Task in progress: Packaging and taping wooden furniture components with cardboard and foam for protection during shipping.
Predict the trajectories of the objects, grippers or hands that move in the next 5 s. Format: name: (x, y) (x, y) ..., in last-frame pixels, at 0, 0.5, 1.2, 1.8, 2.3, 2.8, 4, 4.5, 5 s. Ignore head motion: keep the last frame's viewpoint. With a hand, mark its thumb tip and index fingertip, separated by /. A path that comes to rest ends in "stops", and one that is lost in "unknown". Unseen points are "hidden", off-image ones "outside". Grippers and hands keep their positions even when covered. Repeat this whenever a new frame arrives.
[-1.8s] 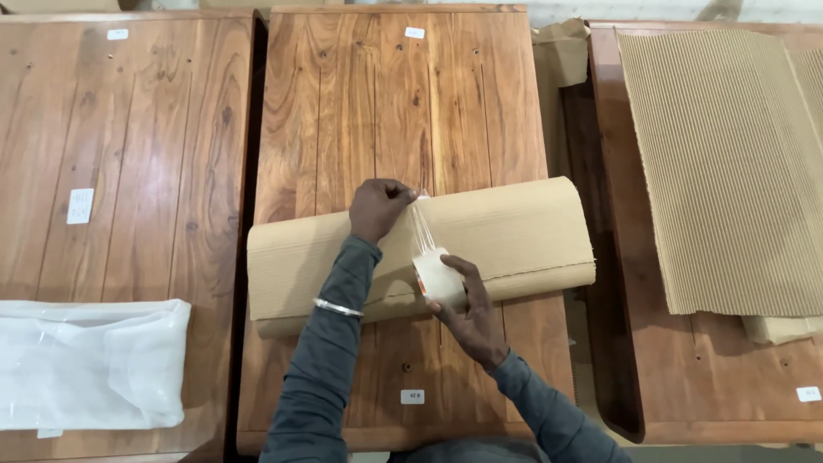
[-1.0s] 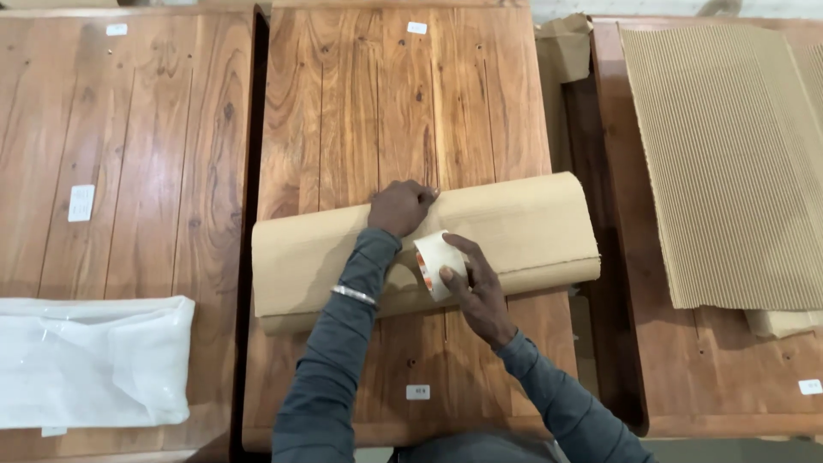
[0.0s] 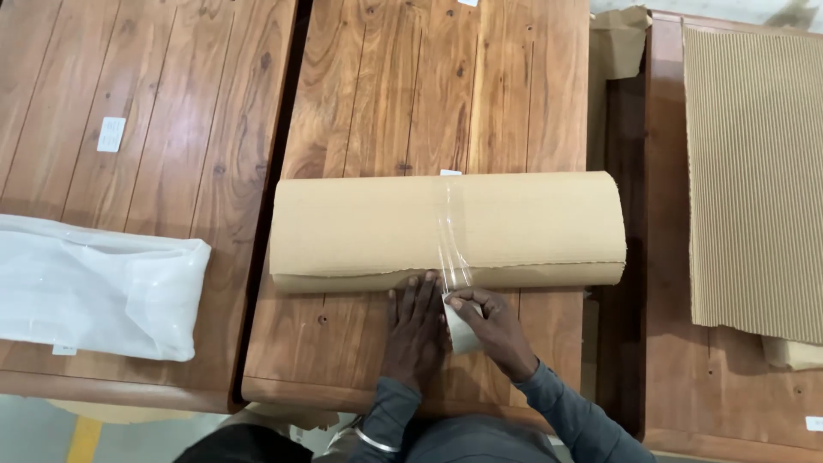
cardboard-wrapped package: (447, 231) (445, 229) (448, 225) (463, 239) (458, 206) (444, 208) (474, 271) (479, 337) (483, 343)
roll of clear packing tape: (463, 325) (468, 329) (476, 322) (501, 335) (511, 230) (477, 252) hidden (469, 259) (454, 232)
left hand: (440, 319)/(435, 282) (428, 295)/(434, 270) (421, 280)/(414, 273) (344, 314)/(310, 311) (304, 231)/(266, 250) (419, 216)/(408, 176) (516, 304)/(462, 260) (503, 378)/(494, 331) (501, 370)/(501, 339)
right hand: (455, 301)/(447, 304) (456, 306)/(451, 307) (451, 286)/(447, 293) (480, 297)/(473, 304) (469, 181)/(463, 191) (464, 207)/(450, 210) (450, 261)/(453, 240) (555, 382)/(545, 368) (445, 232)/(444, 205)

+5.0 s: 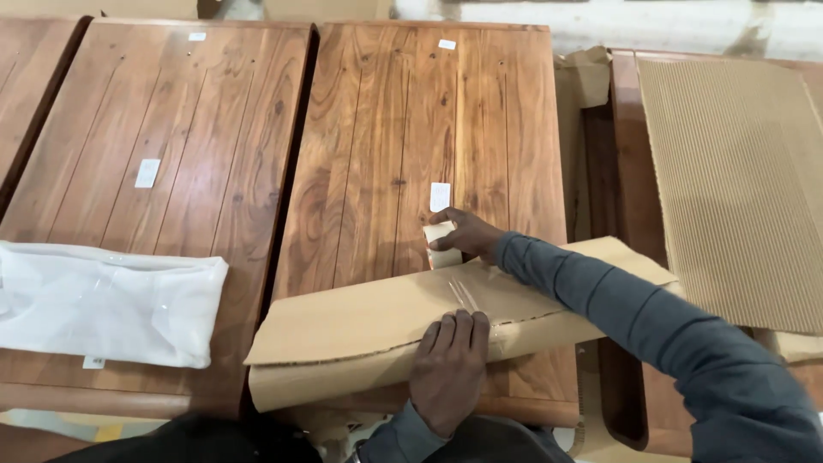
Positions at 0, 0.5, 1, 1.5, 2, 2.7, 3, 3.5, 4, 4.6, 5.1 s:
cardboard-wrapped package: (460, 322) (456, 287) (438, 259) (440, 271) (437, 270) (429, 264) (435, 295) (457, 326) (450, 324) (450, 319) (453, 293)
roll of clear packing tape: (441, 244) (445, 224) (482, 307) (474, 321) (469, 338) (541, 238) (477, 217) (488, 230) (558, 313) (758, 286) (733, 286)
left hand: (477, 344)/(474, 314) (468, 304)/(440, 262) (453, 276)/(416, 246) (471, 318)/(478, 292) (485, 306)/(480, 301) (479, 293)/(476, 291) (480, 328)/(479, 325) (502, 361)/(490, 317) (463, 375)/(460, 336) (339, 361)/(305, 364) (324, 304)/(313, 303)
right hand: (433, 243)/(432, 224) (432, 195)/(425, 190) (489, 296)/(472, 277) (472, 318)/(469, 297) (474, 317)/(469, 310) (533, 268)/(528, 259) (457, 230)/(459, 225) (483, 254)/(481, 247) (595, 336)/(592, 325) (723, 286)/(755, 261) (587, 287)/(581, 284)

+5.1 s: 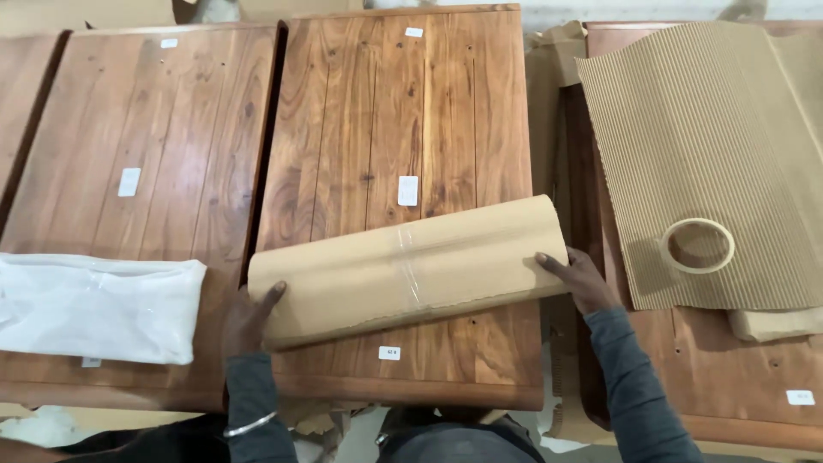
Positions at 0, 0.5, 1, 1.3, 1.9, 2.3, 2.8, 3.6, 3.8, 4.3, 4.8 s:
cardboard-wrapped package: (409, 270) (404, 264) (396, 255) (393, 263) (371, 264) (372, 263) (372, 266) (374, 265) (375, 263) (383, 261) (395, 255)
left hand: (282, 288)/(275, 288) (282, 273)/(279, 262) (292, 275)/(244, 271) (303, 280)/(246, 283) (313, 268)/(251, 275) (308, 267)/(265, 274) (307, 266)/(271, 278) (308, 289)/(250, 316) (306, 288)/(246, 308) (291, 284)/(248, 279) (291, 267)/(262, 247)
right hand: (538, 257)/(537, 254) (537, 256)/(533, 252) (513, 252)/(537, 222) (342, 276)/(320, 261) (275, 276)/(254, 257) (265, 264)/(270, 257) (260, 255)/(261, 245) (267, 254)/(277, 246) (265, 254)/(273, 246) (265, 255)/(276, 248) (266, 245)/(241, 232)

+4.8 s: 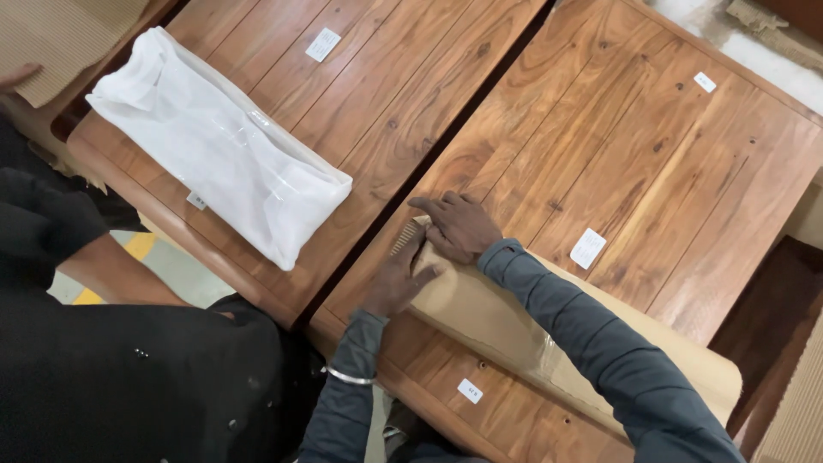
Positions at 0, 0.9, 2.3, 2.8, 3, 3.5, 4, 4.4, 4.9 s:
cardboard-wrapped package: (556, 337) (558, 341) outside outside outside outside outside outside outside
left hand: (442, 270)/(421, 224) (434, 269)/(432, 240) outside outside outside outside outside outside outside
right hand: (432, 230)/(415, 199) (696, 429)/(698, 422) unknown

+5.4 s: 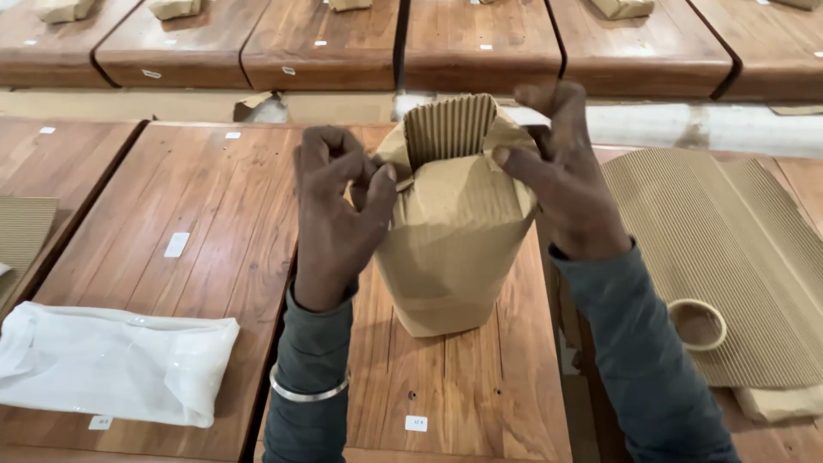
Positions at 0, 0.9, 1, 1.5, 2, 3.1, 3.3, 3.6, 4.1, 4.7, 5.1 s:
cardboard-wrapped package: (450, 229) (427, 233) (433, 233) (453, 248) (475, 238) (416, 247) (393, 265) (393, 265) (393, 265) (393, 265) (444, 272)
roll of clear packing tape: (694, 325) (694, 325) (694, 325) (694, 325) (725, 325) (373, 60) (362, 79) (379, 115) (386, 120) (467, 182) (455, 150)
left hand: (386, 171)/(374, 183) (377, 182)/(398, 163) (420, 214)/(410, 168) (449, 224)/(446, 172) (452, 204)/(442, 176) (441, 262)/(451, 236) (360, 206)/(366, 175) (304, 61)/(392, 39) (396, 44)/(404, 55) (433, 129)/(433, 140) (456, 242)/(470, 239)
right hand: (502, 148)/(523, 104) (454, 184)/(466, 169) (453, 182)/(461, 169) (438, 206)/(458, 198) (635, 294)/(641, 262) (408, 136)/(415, 91) (405, 167)/(404, 135) (418, 195)/(411, 176) (424, 202)/(435, 184) (560, 270)/(493, 185) (493, 183)/(480, 169)

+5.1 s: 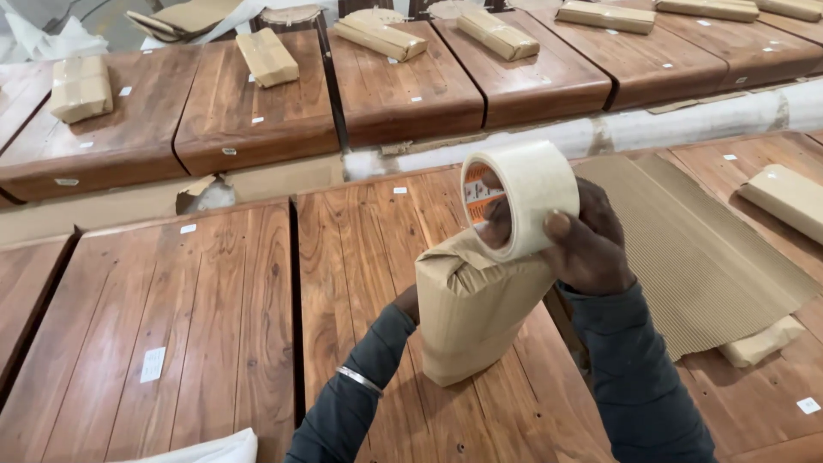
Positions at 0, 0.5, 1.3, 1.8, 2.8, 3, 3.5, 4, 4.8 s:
cardboard-wrapped package: (476, 309) (459, 285) (464, 263) (499, 251) (476, 286) (486, 318) (525, 417) (478, 321) (482, 427)
roll of clear packing tape: (518, 201) (485, 156) (488, 267) (477, 298) (482, 381) (476, 397) hidden hidden hidden
left hand: (451, 277)/(463, 270) (411, 278)/(423, 265) (477, 182)/(433, 159) (493, 197)/(421, 160) (405, 288)/(416, 269) (426, 334)/(432, 323) (454, 318)/(431, 324) (499, 251)/(453, 156) (520, 360)/(493, 254)
right hand: (546, 221)/(521, 210) (502, 166)/(467, 160) (499, 272)/(509, 235) (472, 302)/(476, 302) (463, 362)/(461, 357) (469, 374)/(465, 364) (518, 350)/(514, 333) (551, 321)/(546, 299) (474, 277)/(459, 242)

